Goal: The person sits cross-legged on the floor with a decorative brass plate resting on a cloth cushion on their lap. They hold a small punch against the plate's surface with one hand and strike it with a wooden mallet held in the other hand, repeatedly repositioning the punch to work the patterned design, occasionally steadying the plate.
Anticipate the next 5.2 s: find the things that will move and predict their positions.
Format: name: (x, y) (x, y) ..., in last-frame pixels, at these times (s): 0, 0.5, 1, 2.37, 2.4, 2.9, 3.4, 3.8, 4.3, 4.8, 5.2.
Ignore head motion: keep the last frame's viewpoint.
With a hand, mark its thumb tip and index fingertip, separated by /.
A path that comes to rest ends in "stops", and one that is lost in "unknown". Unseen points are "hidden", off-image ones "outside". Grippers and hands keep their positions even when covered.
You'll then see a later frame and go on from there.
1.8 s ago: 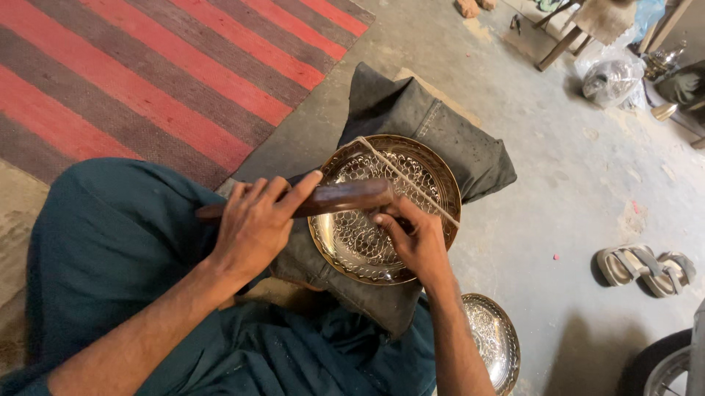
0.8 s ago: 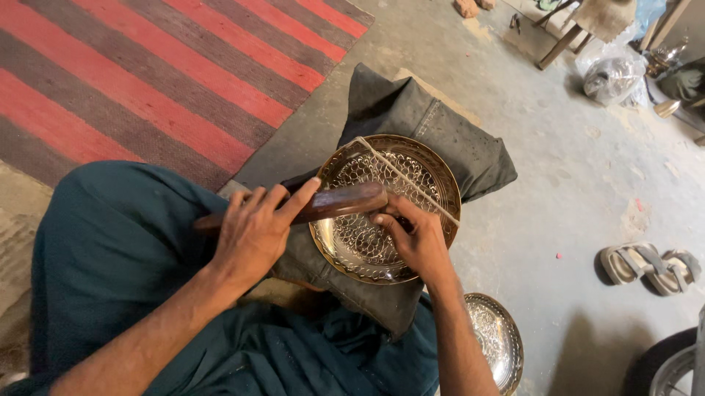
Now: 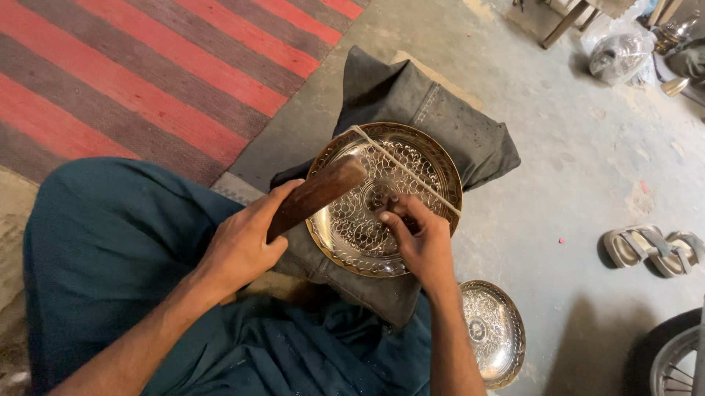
dark wooden mallet stick: (295, 207) (310, 192) (281, 192) (304, 187) (296, 193) (294, 192) (304, 191) (301, 184) (294, 200) (303, 189) (286, 180)
left hand: (283, 239)/(296, 177) (293, 218)/(315, 159) (273, 207)/(304, 159) (286, 197)/(315, 159) (285, 196)/(317, 161) (287, 204)/(310, 158) (284, 203)/(315, 164) (282, 201)/(315, 162) (273, 233)/(298, 172) (283, 217)/(315, 157) (283, 179)/(331, 153)

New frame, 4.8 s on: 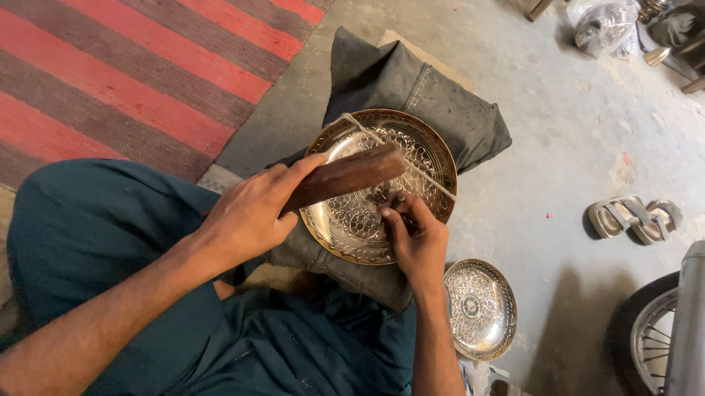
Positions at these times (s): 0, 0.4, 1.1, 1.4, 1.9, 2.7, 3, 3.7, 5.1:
dark wooden mallet stick: (308, 187) (292, 179) (301, 182) (308, 181) (302, 180) (303, 178) (298, 183) (289, 184) (257, 269)
left hand: (290, 215)/(320, 154) (287, 178)/(336, 150) (288, 202)/(324, 148) (295, 187)/(336, 147) (294, 187)/(327, 148) (295, 190)/(328, 143) (294, 189)/(331, 148) (277, 187)/(325, 150) (305, 199)/(289, 195)
right hand: (386, 212)/(391, 196) (386, 215)/(390, 197) (386, 208)/(392, 195) (387, 211)/(393, 195) (387, 209)/(391, 196) (388, 208)/(392, 196) (388, 209)/(394, 191) (386, 211)/(390, 198) (410, 233)/(390, 230)

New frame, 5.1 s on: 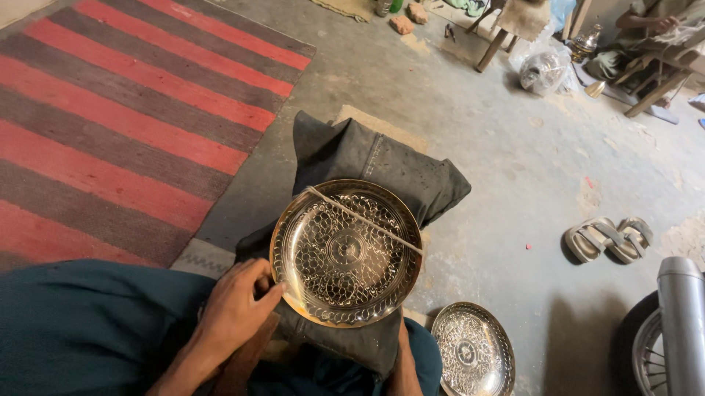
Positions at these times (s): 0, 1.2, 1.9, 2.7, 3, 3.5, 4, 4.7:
dark wooden mallet stick: (248, 354) (248, 354) (248, 354) (208, 389) (208, 384) (224, 318) (245, 269) (240, 263)
small metal punch: hidden hidden hidden (369, 295) (329, 272) (318, 261) (320, 261) (325, 256)
engraved brass plate: (346, 252) (344, 254) (338, 251) (326, 260) stops
left hand: (284, 285)/(270, 282) (292, 207)/(294, 195) (307, 173)/(306, 177) outside/(198, 373) outside/(196, 373) (218, 349)/(210, 307) (229, 303)/(234, 243) (223, 296)/(233, 239)
right hand: (393, 293)/(375, 291) (366, 284)/(358, 281) (398, 281)/(396, 281) (363, 303)/(371, 288) (321, 282)/(325, 265) (314, 273)/(313, 255) (316, 272)/(315, 261) (318, 267)/(320, 249)

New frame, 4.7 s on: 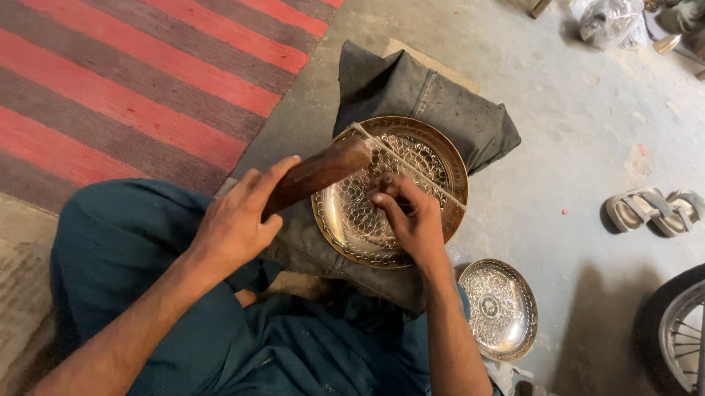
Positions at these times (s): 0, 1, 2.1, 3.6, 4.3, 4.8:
dark wooden mallet stick: (294, 187) (283, 186) (294, 179) (280, 197) (307, 171) (271, 167)
small metal punch: (383, 187) (375, 193) (379, 189) (395, 195) stops
left hand: (278, 219)/(292, 157) (270, 188)/(309, 153) (283, 198)/(301, 147) (272, 225)/(285, 165) (287, 195)/(319, 132) (263, 172)/(307, 138)
right hand: (376, 198)/(378, 179) (372, 198)/(376, 190) (373, 199)/(375, 182) (389, 204)/(392, 195) (381, 205)/(389, 188) (383, 202)/(389, 185)

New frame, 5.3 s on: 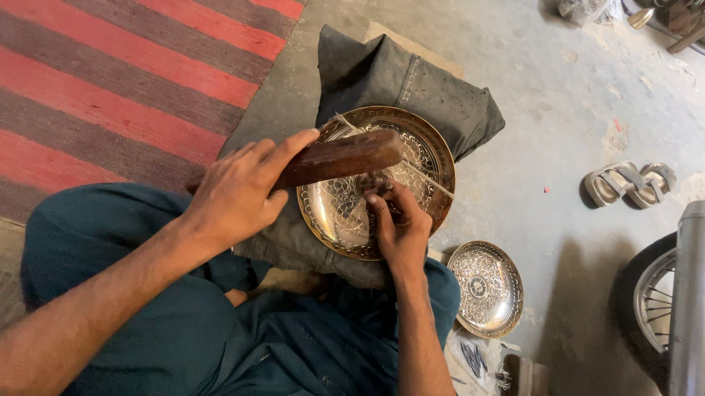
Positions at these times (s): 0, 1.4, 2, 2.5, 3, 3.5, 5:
dark wooden mallet stick: (297, 167) (280, 173) (279, 169) (284, 169) (296, 169) (309, 160) (300, 150)
small metal punch: (381, 188) (379, 191) (379, 192) (391, 199) (392, 199) (385, 205) (385, 197)
left hand: (282, 191)/(310, 129) (265, 174)/(311, 142) (261, 169)/(314, 140) (266, 198)/(288, 142) (278, 191)/(314, 140) (307, 157)/(351, 134) (293, 145)/(338, 124)
right hand: (373, 198)/(379, 181) (372, 196)/(375, 185) (372, 196)/(374, 189) (382, 202)/(389, 189) (381, 203)/(389, 190) (376, 205)/(380, 197) (374, 197)/(380, 186)

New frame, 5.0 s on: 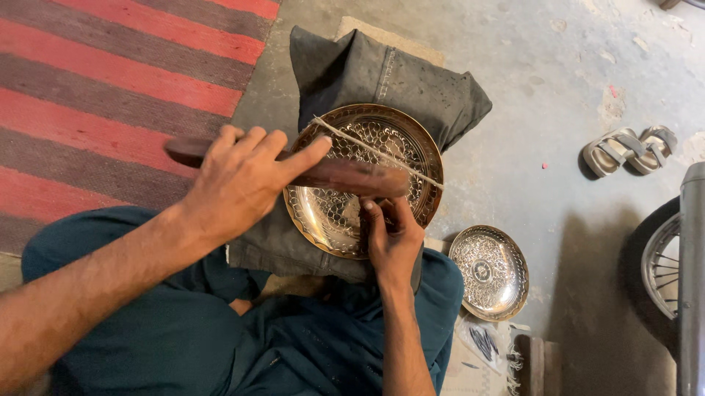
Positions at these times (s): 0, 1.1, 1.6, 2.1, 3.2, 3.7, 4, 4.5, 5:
dark wooden mallet stick: (289, 167) (291, 167) (272, 158) (249, 206) (287, 194) (273, 198) (284, 194) (291, 185) (271, 194)
small metal punch: (379, 201) (379, 197) (378, 201) (409, 187) (371, 188) (366, 192) (370, 184) (369, 186) (368, 190)
left hand: (282, 163)/(323, 138) (281, 167)/(316, 138) (274, 156)/(314, 137) (240, 237)/(251, 176) (273, 212)/(297, 157) (256, 202)/(291, 159) (274, 225)/(283, 166) (280, 215)/(285, 156) (255, 193)/(293, 158)
right hand: (368, 203)/(374, 191) (369, 202)/(373, 187) (368, 202)/(373, 186) (399, 190)/(403, 177) (365, 201)/(362, 188) (364, 198)/(362, 183) (364, 195)/(365, 181) (362, 198)/(365, 185) (362, 197)/(365, 187)

